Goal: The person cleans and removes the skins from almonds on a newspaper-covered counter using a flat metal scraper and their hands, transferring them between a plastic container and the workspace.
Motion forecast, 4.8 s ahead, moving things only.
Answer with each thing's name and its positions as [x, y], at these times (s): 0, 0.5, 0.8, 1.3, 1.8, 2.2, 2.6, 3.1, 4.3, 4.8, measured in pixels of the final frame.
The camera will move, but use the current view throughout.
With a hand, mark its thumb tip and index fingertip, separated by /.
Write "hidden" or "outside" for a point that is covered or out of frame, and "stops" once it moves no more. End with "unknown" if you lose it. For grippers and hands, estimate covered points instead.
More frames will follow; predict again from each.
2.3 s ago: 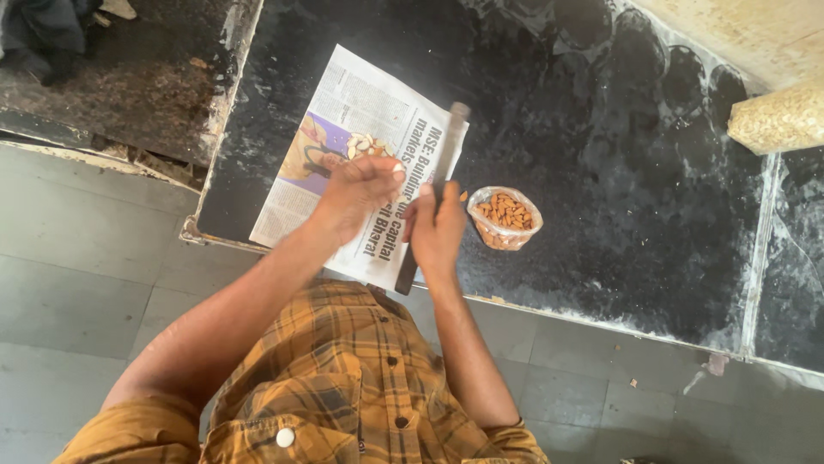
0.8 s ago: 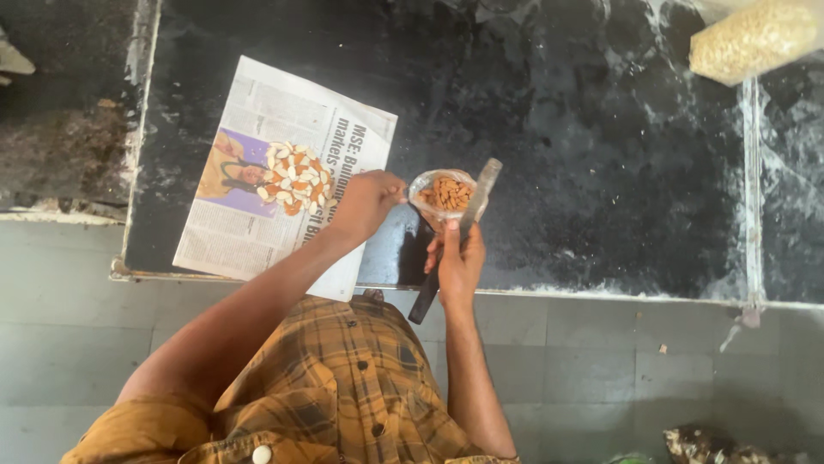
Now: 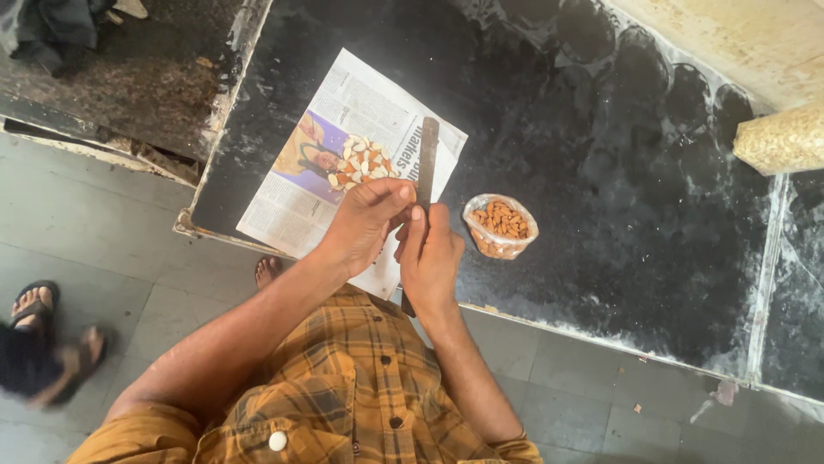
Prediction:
flat metal scraper blade: [421, 213] [420, 210] [422, 216] [430, 211] [431, 216] [427, 218] [421, 223] [411, 208] [529, 277] [537, 283]
almond: [413, 193] [414, 194] [418, 195] [429, 193] [431, 199] [430, 200] [425, 204] [398, 185] hidden hidden
left hand: [404, 189]/[414, 194] [407, 193]/[412, 197] [409, 196]/[415, 199] [422, 196]/[424, 199] [428, 199]/[430, 202] [425, 203]/[426, 210] [423, 196]/[423, 202] [398, 185]/[399, 184] [494, 219]/[512, 212] [499, 223]/[502, 216]
right hand: [415, 208]/[414, 223] [415, 208]/[414, 224] [418, 207]/[413, 223] [425, 207]/[420, 223] [429, 208]/[420, 218] [425, 210]/[416, 224] [423, 206]/[408, 218] [392, 197]/[396, 192] [560, 262]/[533, 268] [562, 267]/[538, 275]

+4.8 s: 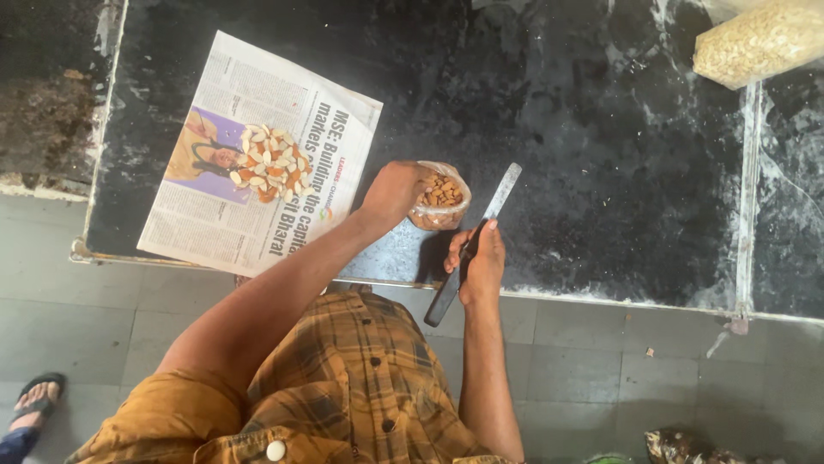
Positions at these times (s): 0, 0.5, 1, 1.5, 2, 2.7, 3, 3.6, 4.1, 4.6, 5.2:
flat metal scraper blade: [474, 244] [469, 243] [405, 217] [336, 211] [349, 215] [297, 175] [296, 172] [299, 167] [301, 170] [305, 179] [312, 179]
almond: hidden hidden [378, 207] [308, 207] [308, 170] [295, 160] [291, 158] [293, 157] [294, 161] [295, 163] [311, 165]
left hand: [428, 185]/[431, 177] [431, 189]/[429, 186] [365, 214]/[374, 202] [298, 206]/[310, 203] [292, 176]/[299, 172] [280, 158]/[300, 161] [277, 156]/[300, 161] [278, 156]/[299, 161] [279, 160]/[299, 164] [280, 163]/[289, 167] [300, 169]/[308, 177]
right hand: [497, 223]/[475, 235] [483, 219]/[466, 227] [380, 208]/[395, 207] [310, 214]/[326, 209] [363, 183]/[343, 201] [288, 176]/[295, 193] [289, 176]/[293, 193] [291, 176]/[294, 191] [293, 177]/[296, 196] [296, 180]/[301, 200] [302, 178]/[305, 199]

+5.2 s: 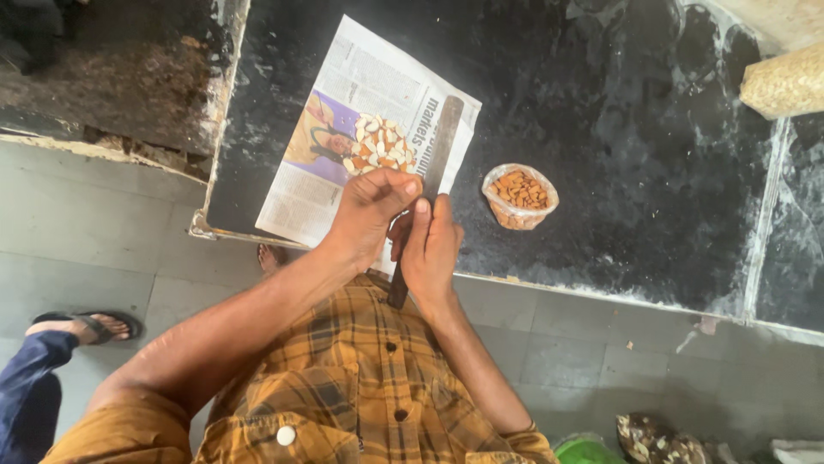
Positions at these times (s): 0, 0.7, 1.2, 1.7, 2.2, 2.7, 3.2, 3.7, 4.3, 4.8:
flat metal scraper blade: [426, 201] [431, 201] [418, 200] [432, 191] [500, 269] [542, 298] [539, 294] [475, 229] [440, 208] [442, 207]
almond: [420, 184] [426, 183] [418, 185] [381, 154] hidden hidden hidden hidden hidden hidden
almond: hidden hidden hidden hidden hidden hidden [493, 204] [455, 199] [430, 192] [431, 192]
left hand: [409, 187]/[414, 194] [419, 183]/[422, 190] [414, 181]/[414, 190] [387, 164]/[381, 155] [376, 125]/[380, 120] [485, 208]/[502, 199] [485, 209]/[492, 199] [444, 202]/[451, 199] [419, 193]/[430, 193] [419, 194]/[430, 195]
right hand: [420, 200]/[414, 218] [427, 197]/[419, 214] [417, 191]/[404, 200] [414, 184]/[420, 189] [491, 253]/[493, 263] [544, 285]/[536, 290] [537, 279]/[531, 283] [478, 227]/[463, 239] [435, 214]/[432, 229] [434, 213]/[434, 232]

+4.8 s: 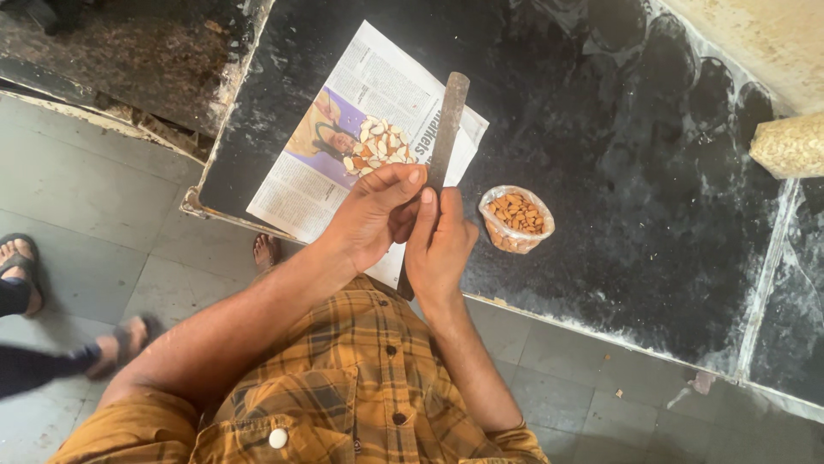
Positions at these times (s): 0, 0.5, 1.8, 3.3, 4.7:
flat metal scraper blade: [433, 186] [429, 194] [455, 187] [514, 277] [442, 231]
almond: [424, 174] [420, 181] [392, 148] hidden hidden
almond: hidden hidden hidden [490, 219] [431, 208]
left hand: [412, 173]/[423, 178] [409, 178]/[416, 184] [394, 154]/[393, 144] [483, 220]/[488, 217] [423, 209]/[436, 211]
right hand: [424, 191]/[423, 212] [420, 195]/[419, 216] [450, 176]/[442, 191] [521, 269]/[503, 279] [437, 229]/[433, 250]

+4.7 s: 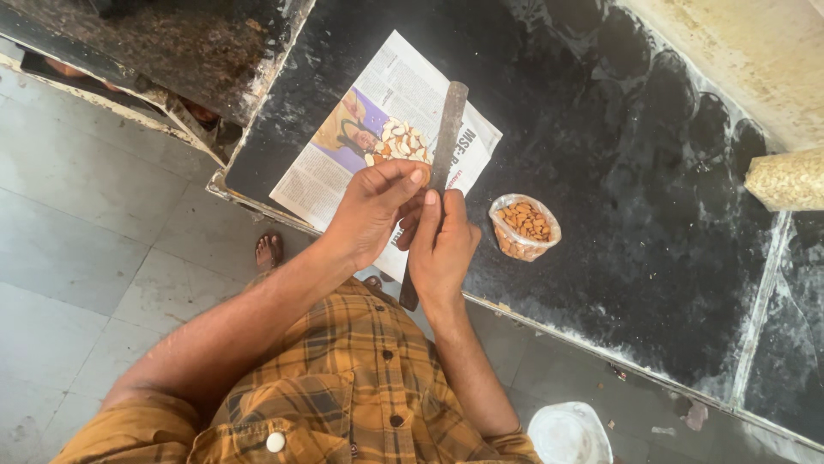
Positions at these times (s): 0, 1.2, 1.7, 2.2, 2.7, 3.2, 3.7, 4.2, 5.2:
flat metal scraper blade: [434, 195] [425, 192] [441, 181] [433, 186] [431, 199] [434, 195] [441, 189] stops
almond: [425, 174] [425, 173] [435, 170] [428, 171] [427, 183] [434, 180] [437, 176] [447, 174] [448, 176]
left hand: [416, 173]/[429, 178] [415, 172]/[425, 179] [428, 170]/[435, 172] [420, 173]/[426, 180] [419, 182]/[422, 190] [428, 181]/[434, 181] [432, 170]/[440, 181] [441, 172]/[446, 176] [446, 173]/[447, 176]
right hand: [430, 191]/[424, 214] [421, 185]/[415, 201] [438, 180]/[431, 200] [432, 183]/[419, 195] [427, 187]/[415, 198] [430, 183]/[424, 196] [444, 182]/[430, 193] [450, 182]/[437, 197] [448, 188]/[432, 188]

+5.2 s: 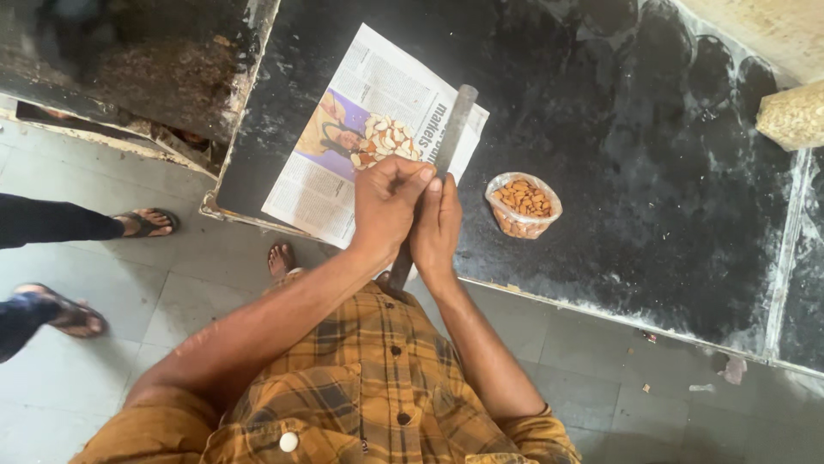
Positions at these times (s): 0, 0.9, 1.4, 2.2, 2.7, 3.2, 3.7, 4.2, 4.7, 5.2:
flat metal scraper blade: [433, 187] [425, 191] [428, 192] [459, 221] [502, 280] [565, 301] [581, 282] [576, 262] [522, 237] [447, 234]
almond: hidden hidden hidden hidden hidden hidden hidden [537, 230] [501, 232] [406, 200]
left hand: [431, 169]/[433, 172] [426, 175]/[427, 176] [426, 175]/[426, 182] [392, 143]/[403, 151] [394, 164]/[402, 165] [479, 273]/[487, 260] [512, 226]/[518, 221] [535, 233]/[534, 229] [494, 230]/[501, 232] [400, 204]/[404, 203]
right hand: [435, 184]/[420, 185] [433, 180]/[417, 184] [439, 174]/[412, 186] [497, 206]/[449, 211] [539, 269]/[504, 262] [560, 280]/[566, 285] [577, 264]/[576, 265] [563, 248]/[568, 248] [503, 229]/[510, 219] [457, 212]/[438, 220]

